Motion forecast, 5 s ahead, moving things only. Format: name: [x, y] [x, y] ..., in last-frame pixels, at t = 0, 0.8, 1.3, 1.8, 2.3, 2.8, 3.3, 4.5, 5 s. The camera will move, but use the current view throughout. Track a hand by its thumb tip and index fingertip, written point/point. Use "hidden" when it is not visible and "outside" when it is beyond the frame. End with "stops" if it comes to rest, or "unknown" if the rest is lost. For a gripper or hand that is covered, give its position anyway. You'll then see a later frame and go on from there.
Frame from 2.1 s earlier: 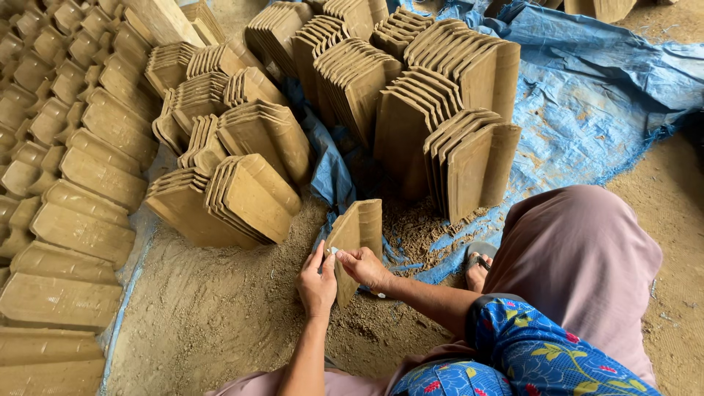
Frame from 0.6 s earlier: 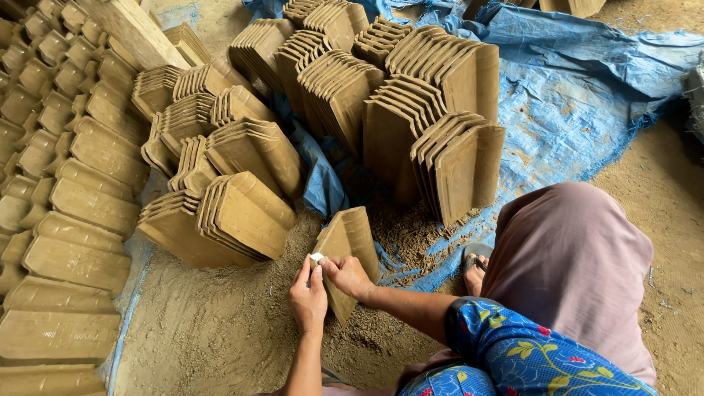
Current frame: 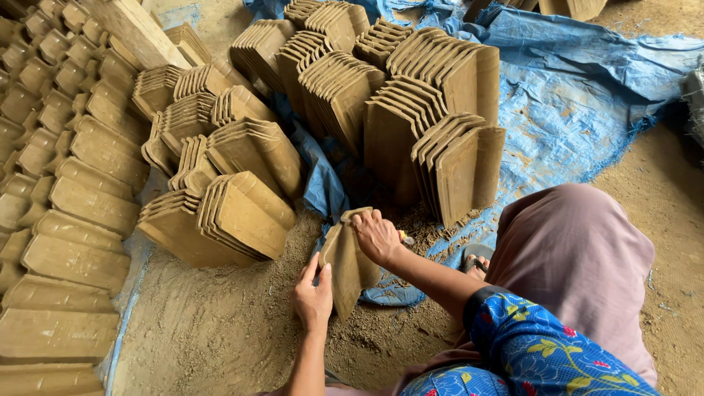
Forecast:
tan clay roof tile: [348, 262] [348, 254] [348, 263] [348, 258] [341, 275] [350, 273] stops
small trimming knife: [368, 224] [348, 259] [356, 237] [379, 214] [372, 262] [374, 266] [382, 255] stops
left hand: [327, 268]/[318, 254] [327, 268]/[318, 258] [328, 268]/[319, 256] [318, 266]/[311, 254] [339, 277]/[330, 262] [361, 270]/[343, 264] [364, 275]/[344, 268] stops
right hand: [356, 223]/[358, 226] [344, 261]/[343, 258] [353, 235]/[353, 235] [376, 215]/[381, 223] [377, 268]/[376, 269] [382, 269]/[382, 272] [387, 259]/[388, 264] [378, 252]/[382, 269] [386, 261]/[382, 266]

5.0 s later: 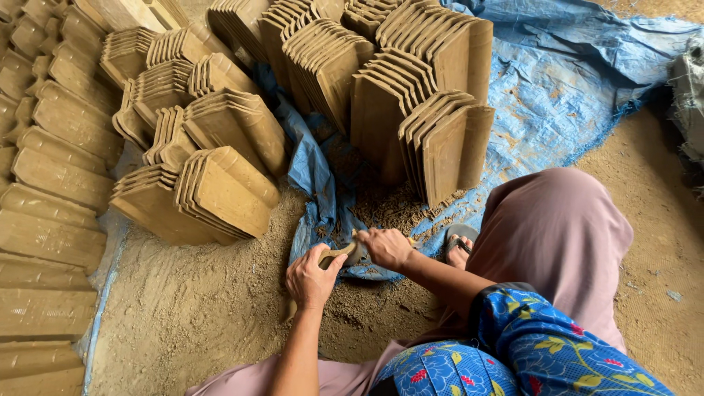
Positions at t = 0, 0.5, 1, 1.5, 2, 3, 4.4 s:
tan clay roof tile: [334, 255] [336, 255] [333, 254] [333, 254] [333, 254] [310, 261] [307, 251]
small trimming knife: [370, 236] [368, 233] [354, 252] [355, 250] [376, 231] [348, 243] [366, 235]
left hand: [346, 258]/[327, 250] [347, 258]/[328, 250] [343, 257]/[326, 250] [345, 255]/[326, 249] [347, 256]/[327, 249] [283, 266]/[285, 256] [297, 266]/[266, 257]
right hand: [370, 240]/[366, 244] [369, 236]/[369, 242] [358, 250]/[358, 264] [365, 258]/[359, 257] [373, 231]/[370, 238] [348, 244]/[345, 252] [369, 240]/[367, 246]

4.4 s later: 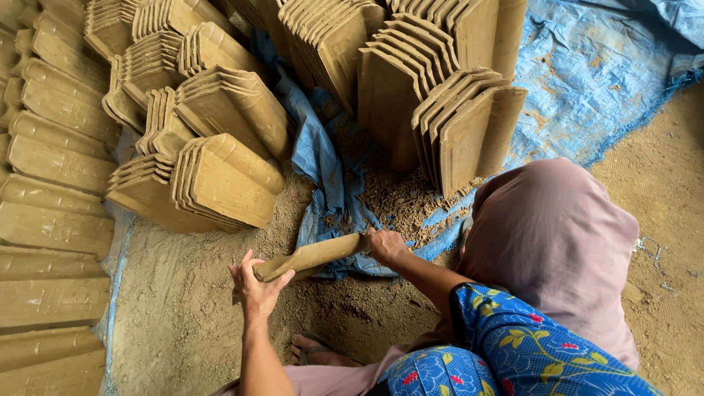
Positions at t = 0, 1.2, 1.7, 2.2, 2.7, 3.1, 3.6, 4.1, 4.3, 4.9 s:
tan clay roof tile: [308, 257] [297, 264] [308, 254] [299, 253] [301, 252] [310, 274] [323, 288] [328, 244] [327, 247] [328, 250]
small trimming knife: [373, 233] [352, 241] [389, 236] [351, 228] [369, 218] [381, 253] [379, 268] [382, 213] [340, 209] [348, 232]
left hand: [297, 275]/[265, 264] [292, 276]/[263, 265] [283, 271]/[255, 263] [279, 262]/[253, 261] [282, 255]/[256, 256] [260, 256]/[241, 253] [281, 281]/[276, 284] [311, 276]/[301, 269] [311, 277]/[304, 280] [304, 280]/[311, 266]
right hand: [376, 239]/[374, 244] [341, 248]/[344, 253] [398, 245]/[401, 250] [351, 234]/[351, 238] [365, 219]/[365, 225] [381, 262]/[388, 262] [378, 274]/[382, 279] [376, 215]/[379, 223] [335, 215]/[334, 217] [346, 230]/[344, 233]

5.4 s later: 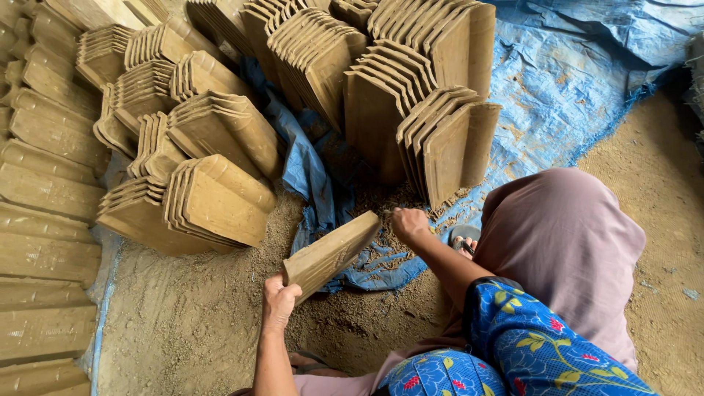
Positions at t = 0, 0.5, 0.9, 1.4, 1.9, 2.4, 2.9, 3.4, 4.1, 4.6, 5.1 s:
tan clay roof tile: [331, 253] [341, 245] [331, 256] [331, 250] [332, 252] [337, 242] [340, 239] [343, 244] [316, 260] [308, 264] [300, 268]
small trimming knife: [395, 215] [323, 262] [357, 237] [380, 208] [342, 245] [325, 259] [302, 265] [315, 261] [375, 220] [359, 225] [349, 228]
left hand: [300, 291]/[307, 278] [308, 291]/[312, 279] [305, 289]/[308, 285] [305, 287]/[302, 285] [315, 284]/[317, 278] [314, 282]/[321, 273] [307, 258]/[315, 281] [306, 266]/[305, 279] [267, 262]/[273, 276] [250, 266]/[254, 285] [245, 270]/[252, 287]
right hand: [397, 210]/[402, 230] [318, 260]/[319, 262] [354, 234]/[352, 238] [380, 210]/[381, 222] [339, 229]/[343, 258] [320, 243]/[327, 278] [293, 269]/[311, 280] [315, 268]/[308, 262] [379, 220]/[373, 216] [369, 232]/[361, 228] [355, 231]/[349, 236]

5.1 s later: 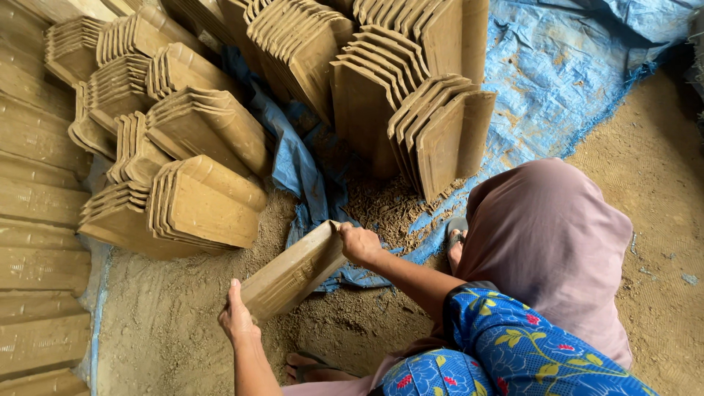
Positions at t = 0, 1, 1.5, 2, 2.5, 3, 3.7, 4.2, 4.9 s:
tan clay roof tile: [293, 273] [288, 284] [308, 255] [314, 262] [325, 247] [326, 247] [332, 245] [341, 231] [336, 233]
small trimming knife: [342, 229] [341, 229] [291, 265] [322, 213] [331, 247] [340, 224] [352, 199] [356, 183] [352, 182]
left hand: [235, 280]/[244, 295] [226, 298]/[228, 316] [272, 284]/[279, 292] [304, 265]/[296, 249] [309, 256]/[304, 241] [316, 260]/[312, 238] [322, 260]/[320, 238] [343, 259]/[334, 235] [334, 259]/[328, 238]
right hand: [348, 232]/[343, 236] [337, 247]/[341, 240] [297, 265]/[290, 267] [308, 228]/[321, 214] [332, 251]/[331, 250] [345, 229]/[344, 227] [352, 197]/[353, 198] [364, 189]/[363, 188] [357, 184]/[356, 191]

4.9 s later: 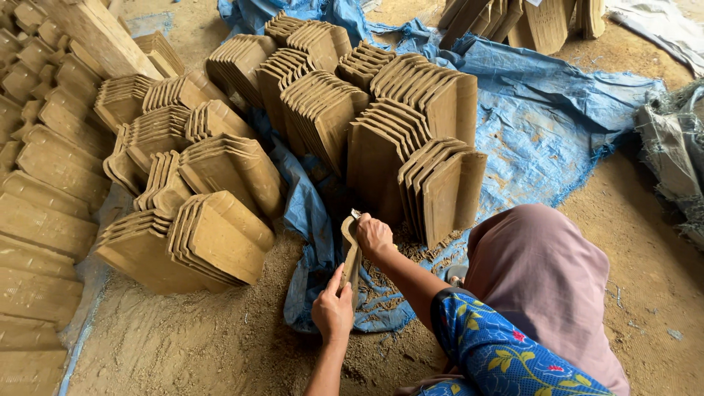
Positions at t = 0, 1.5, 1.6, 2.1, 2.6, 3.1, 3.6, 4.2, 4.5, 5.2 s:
tan clay roof tile: [350, 262] [332, 287] [334, 279] [309, 275] [365, 298] [464, 248] [479, 192] [465, 192] stops
small trimming knife: [363, 220] [343, 268] [359, 248] [371, 238] [417, 235] [518, 187] [515, 146] [487, 136] [395, 201] [344, 244]
left hand: [347, 286]/[342, 266] [335, 291]/[321, 279] [327, 290]/[320, 300] [261, 281]/[258, 302] [337, 328]/[334, 307] [417, 266]/[426, 267] [447, 188]/[435, 191] [426, 206]/[427, 208] [353, 242]/[352, 236] [214, 255]/[194, 258]
right hand: [368, 222]/[366, 229] [329, 266]/[338, 269] [358, 264]/[359, 261] [355, 245]/[356, 247] [421, 253]/[409, 258] [528, 203]/[526, 217] [516, 160]/[508, 168] [484, 145]/[487, 134] [406, 209]/[393, 199] [330, 258]/[344, 247]

